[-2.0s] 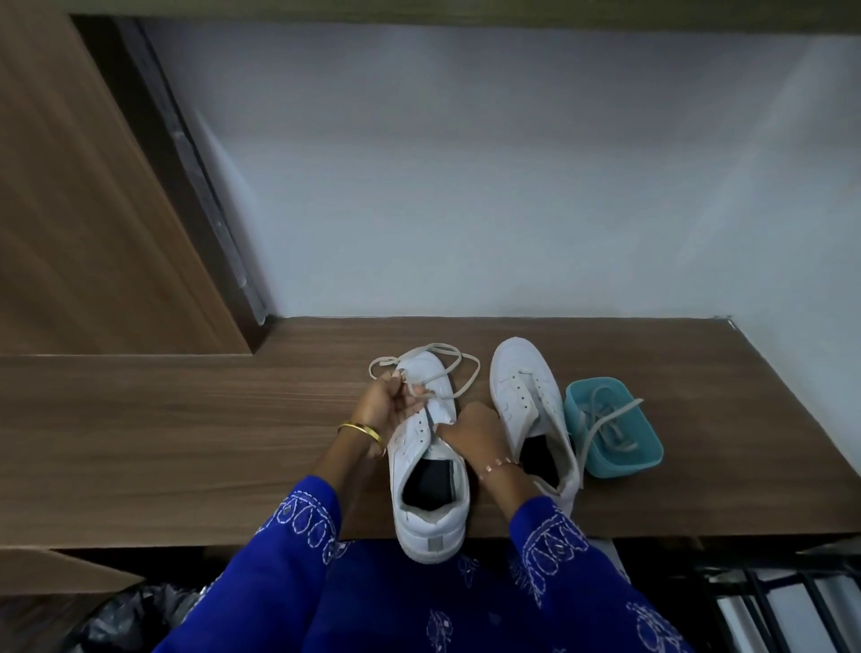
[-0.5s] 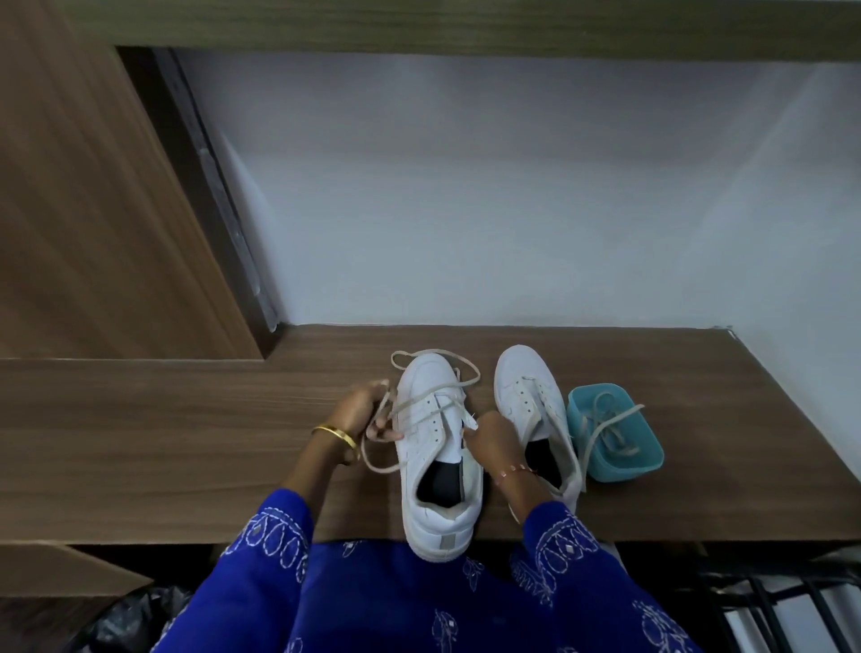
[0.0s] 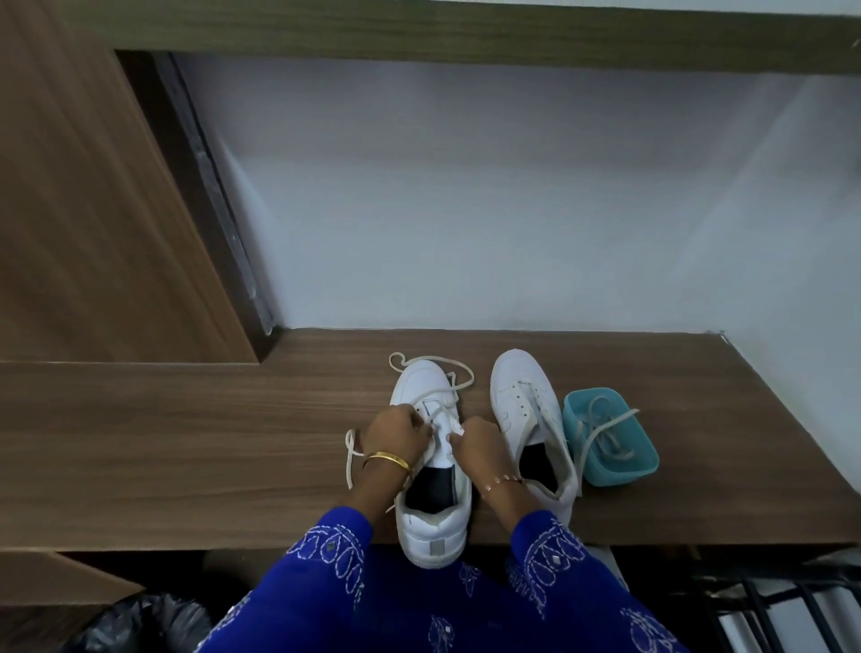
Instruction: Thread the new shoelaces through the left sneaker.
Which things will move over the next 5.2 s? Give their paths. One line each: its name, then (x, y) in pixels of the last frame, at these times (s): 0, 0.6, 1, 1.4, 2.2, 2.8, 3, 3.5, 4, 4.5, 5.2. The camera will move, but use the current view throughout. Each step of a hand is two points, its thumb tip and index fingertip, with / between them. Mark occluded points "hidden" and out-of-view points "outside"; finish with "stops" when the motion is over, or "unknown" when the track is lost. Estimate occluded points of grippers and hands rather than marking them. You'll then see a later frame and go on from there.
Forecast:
cream shoelace: (429, 396) (424, 406) (415, 405) (416, 413) (465, 382) (438, 435) (438, 436) (439, 438) (432, 425) (428, 416) (429, 440)
left hand: (428, 418)/(415, 420) (414, 413)/(421, 427) (415, 424)/(404, 444) (425, 385)/(428, 404) (422, 420)/(427, 429) (423, 432)/(422, 419) (424, 431)/(423, 421) (441, 444)/(421, 422) (407, 402)/(410, 397) (395, 339)/(399, 344) (396, 384)/(392, 390)
right hand: (455, 429)/(466, 434) (456, 430)/(467, 434) (452, 432)/(465, 439) (449, 417)/(452, 424) (498, 296)/(504, 322) (468, 462)/(466, 478) (479, 491)/(482, 517) (455, 420)/(463, 437) (446, 433)/(456, 451) (442, 435)/(456, 451) (450, 391)/(454, 405)

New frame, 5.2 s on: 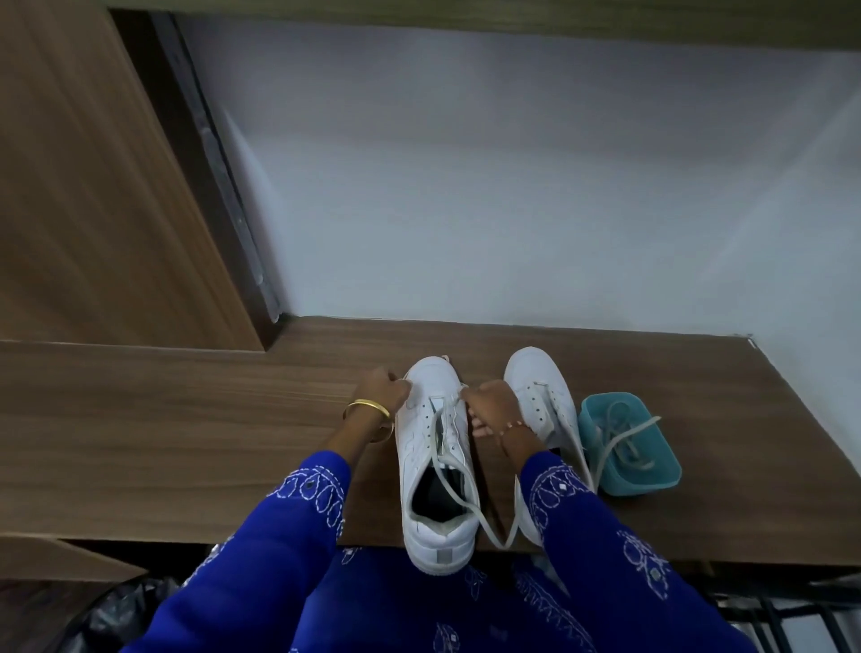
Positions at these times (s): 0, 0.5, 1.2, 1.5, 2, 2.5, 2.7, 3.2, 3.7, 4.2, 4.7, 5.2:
cream shoelace: (439, 442) (438, 419) (452, 392) (451, 396) (432, 413) (427, 401) (425, 415) (434, 414) (429, 408) (430, 405) (418, 402) (411, 397)
left hand: (405, 382)/(401, 388) (399, 387)/(404, 386) (415, 362)/(406, 379) (369, 354)/(373, 375) (377, 334)/(401, 330) (407, 348)/(427, 354) (394, 327)/(412, 329) (366, 346)/(384, 343) (422, 435)/(421, 417) (441, 468)/(421, 424) (420, 439)/(418, 411) (420, 438)/(418, 421)
right hand: (462, 391)/(466, 405) (453, 371)/(455, 374) (465, 331)/(459, 338) (485, 356)/(482, 364) (423, 376)/(416, 384) (456, 331)/(455, 346) (420, 422)/(420, 424) (456, 397)/(462, 399) (446, 380)/(443, 382) (440, 385)/(448, 398) (437, 380)/(440, 390) (427, 388)/(427, 397)

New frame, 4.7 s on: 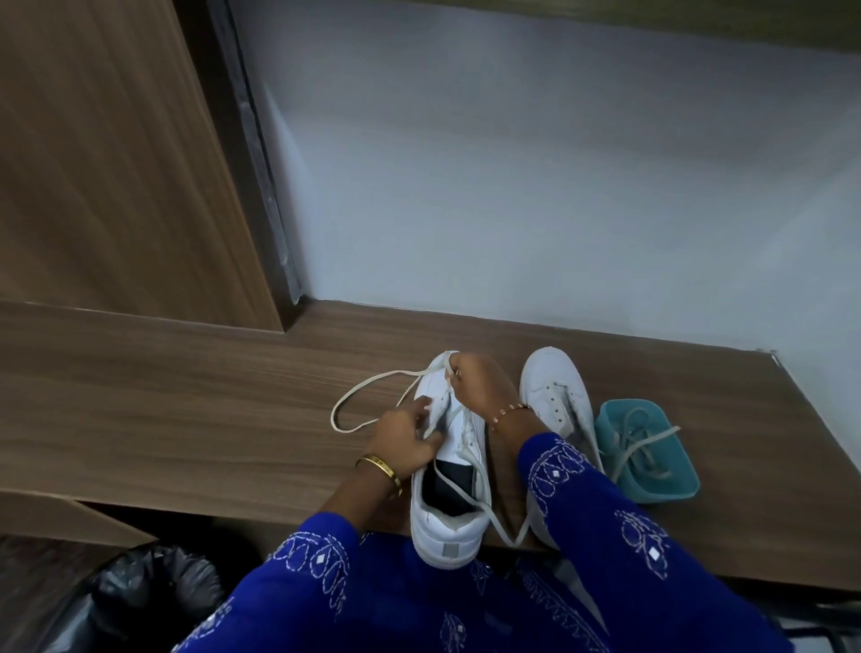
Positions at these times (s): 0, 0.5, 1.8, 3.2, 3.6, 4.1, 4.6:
cream shoelace: (437, 393) (430, 388) (430, 394) (441, 412) (456, 411) (449, 420) (447, 418)
left hand: (440, 431)/(437, 402) (439, 429)/(436, 412) (431, 421)/(433, 407) (432, 435)/(438, 424) (437, 424)/(432, 405) (437, 434)/(437, 421) (437, 431)/(434, 422)
right hand: (458, 373)/(459, 383) (446, 380)/(446, 389) (446, 402)/(452, 396) (458, 400)/(460, 397) (465, 343)/(466, 351) (467, 407)/(468, 394) (456, 402)/(459, 411)

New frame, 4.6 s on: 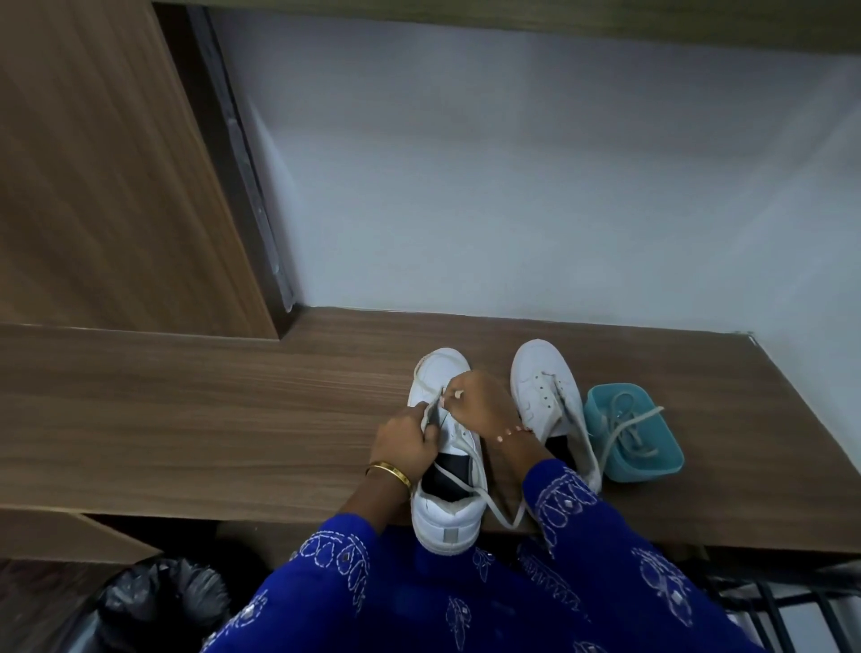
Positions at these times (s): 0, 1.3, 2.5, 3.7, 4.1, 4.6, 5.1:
cream shoelace: (441, 411) (442, 385) (466, 375) (444, 379) (442, 378) (435, 386) (435, 389)
left hand: (432, 423)/(429, 416) (428, 374)/(433, 384) (430, 386)/(452, 360) (444, 340)/(453, 361) (432, 351)/(440, 370) (424, 374)/(436, 387) (445, 417)/(432, 407)
right hand: (449, 394)/(452, 403) (455, 312)/(459, 295) (476, 307)/(490, 331) (466, 362)/(451, 352) (450, 356)/(444, 357) (449, 391)/(450, 397) (469, 407)/(458, 400)

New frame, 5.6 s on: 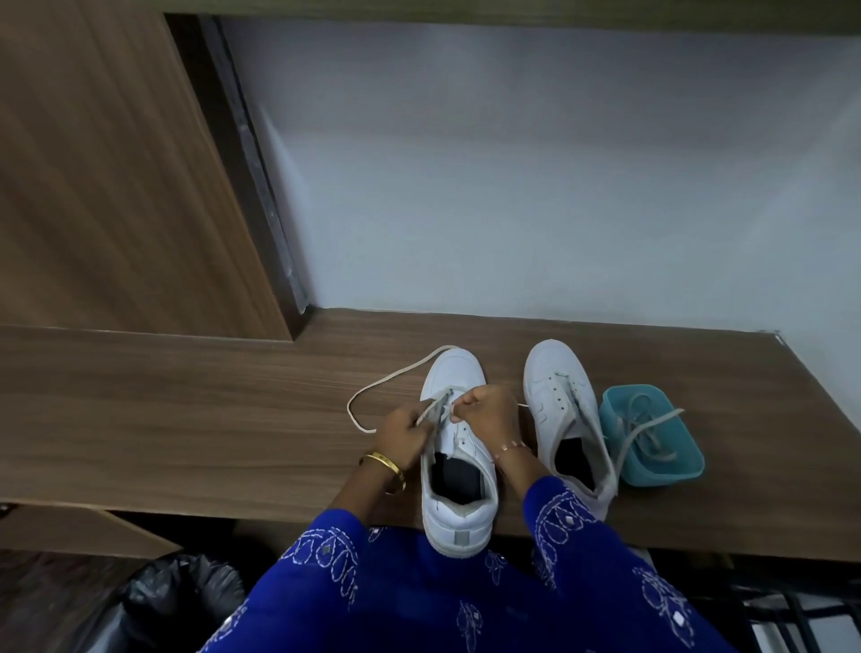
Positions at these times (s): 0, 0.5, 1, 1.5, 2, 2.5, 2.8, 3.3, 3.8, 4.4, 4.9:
left hand: (432, 419)/(442, 420) (431, 422)/(446, 406) (433, 424)/(449, 398) (434, 421)/(443, 397) (447, 438)/(451, 406) (452, 446)/(453, 414) (458, 441)/(456, 415) (439, 398)/(438, 396) (382, 404)/(396, 398) (417, 418)/(415, 422) (427, 414)/(427, 413)
right hand: (459, 413)/(452, 416) (463, 401)/(453, 405) (460, 399)/(453, 416) (462, 401)/(460, 403) (471, 405)/(468, 418) (466, 414)/(456, 416) (460, 409)/(453, 407) (462, 409)/(452, 409) (455, 440)/(471, 429) (466, 433)/(469, 438) (468, 436)/(471, 440)

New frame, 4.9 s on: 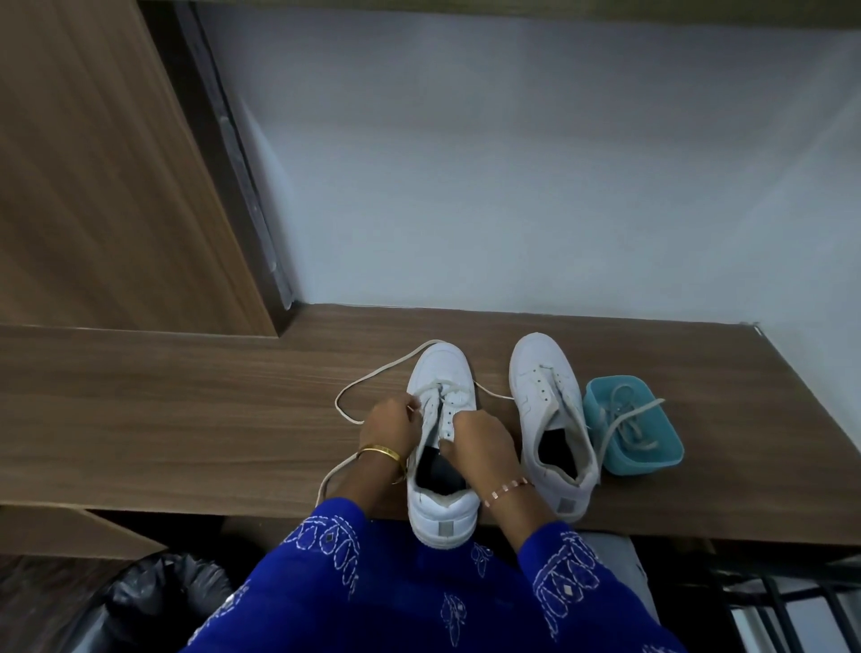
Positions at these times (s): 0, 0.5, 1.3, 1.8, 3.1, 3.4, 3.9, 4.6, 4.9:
cream shoelace: (410, 394) (379, 409) (409, 398) (398, 405) (389, 387) (401, 379) (425, 376) (405, 377) (399, 382)
left hand: (412, 407)/(413, 407) (315, 384)/(315, 388) (407, 408)/(399, 416) (391, 426)/(390, 425) (461, 376)/(449, 396) (428, 369)/(441, 373) (384, 282)/(403, 292) (344, 271)/(346, 302) (378, 340)/(381, 316)
right hand: (452, 427)/(456, 432) (449, 425)/(455, 422) (470, 430)/(471, 430) (475, 431)/(474, 428) (473, 431)/(483, 441) (472, 432)/(483, 440) (470, 403)/(485, 424) (494, 314)/(495, 341) (460, 321)/(454, 342)

